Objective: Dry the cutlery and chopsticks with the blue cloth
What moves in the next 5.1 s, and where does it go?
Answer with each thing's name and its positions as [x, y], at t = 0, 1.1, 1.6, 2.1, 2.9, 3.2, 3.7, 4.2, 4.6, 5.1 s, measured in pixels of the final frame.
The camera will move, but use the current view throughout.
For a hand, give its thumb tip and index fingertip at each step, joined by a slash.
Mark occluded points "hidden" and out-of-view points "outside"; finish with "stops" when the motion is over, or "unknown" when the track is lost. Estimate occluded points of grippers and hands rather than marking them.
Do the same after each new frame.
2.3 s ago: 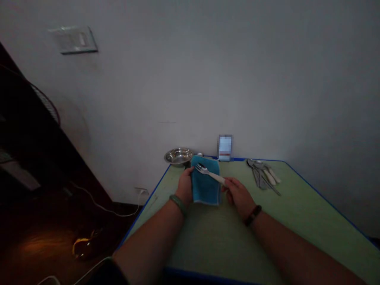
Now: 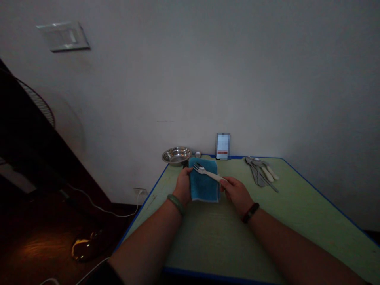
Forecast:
right hand: [220, 179]/[219, 186] [222, 178]/[221, 180] [223, 176]/[222, 179] [224, 176]/[223, 179] [224, 177]/[222, 179] [226, 175]/[224, 177] [221, 181]/[218, 173] [220, 184]/[214, 175] stops

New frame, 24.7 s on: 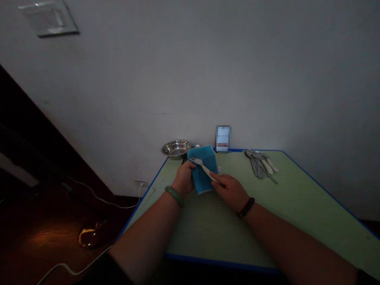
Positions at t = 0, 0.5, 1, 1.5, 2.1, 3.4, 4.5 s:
white-handled fork: [208, 171] [208, 171] [208, 171] [212, 169] [213, 165] [208, 167] [206, 165]
right hand: [213, 182]/[208, 173] [213, 182]/[208, 173] [213, 182]/[208, 173] [218, 176]/[211, 171] [222, 168]/[217, 170] [216, 176]/[214, 172] [214, 177]/[218, 186]

